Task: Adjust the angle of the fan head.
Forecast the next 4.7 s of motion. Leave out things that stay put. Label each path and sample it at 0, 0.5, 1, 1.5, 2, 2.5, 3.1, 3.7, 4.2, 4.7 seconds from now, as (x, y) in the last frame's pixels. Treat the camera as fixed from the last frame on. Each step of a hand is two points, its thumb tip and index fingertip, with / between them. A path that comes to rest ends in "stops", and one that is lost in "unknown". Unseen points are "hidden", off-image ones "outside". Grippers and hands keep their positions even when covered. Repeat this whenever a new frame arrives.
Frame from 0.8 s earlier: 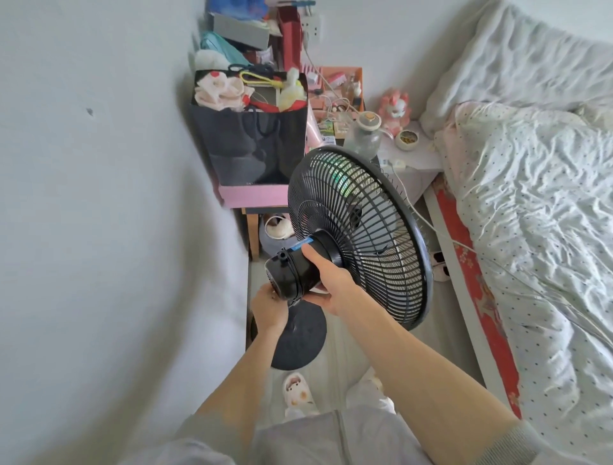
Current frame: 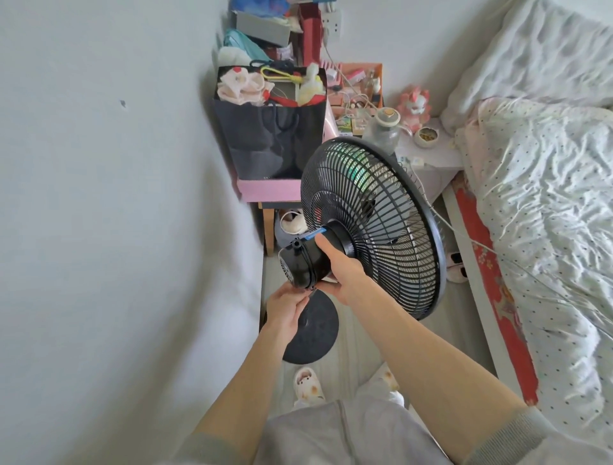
black pedestal fan head: (366, 230) (365, 231) (367, 233) (372, 237) (373, 237) (373, 235) (376, 234) (389, 243) (387, 250) (385, 252)
left hand: (306, 293)/(305, 282) (304, 290)/(300, 287) (269, 248)/(266, 245) (313, 242)/(307, 241) (283, 242)/(288, 234) (303, 256)/(291, 253) (302, 254)/(288, 248) (316, 241)/(290, 244) (321, 234)/(305, 231) (313, 234)/(285, 237)
right hand: (311, 238)/(324, 256) (312, 240)/(323, 258) (312, 242)/(321, 262) (321, 244)/(324, 267) (321, 245)/(323, 269) (321, 241)/(325, 264) (328, 256)/(333, 270) (395, 186)/(418, 156) (392, 215)/(430, 173) (399, 207)/(426, 175)

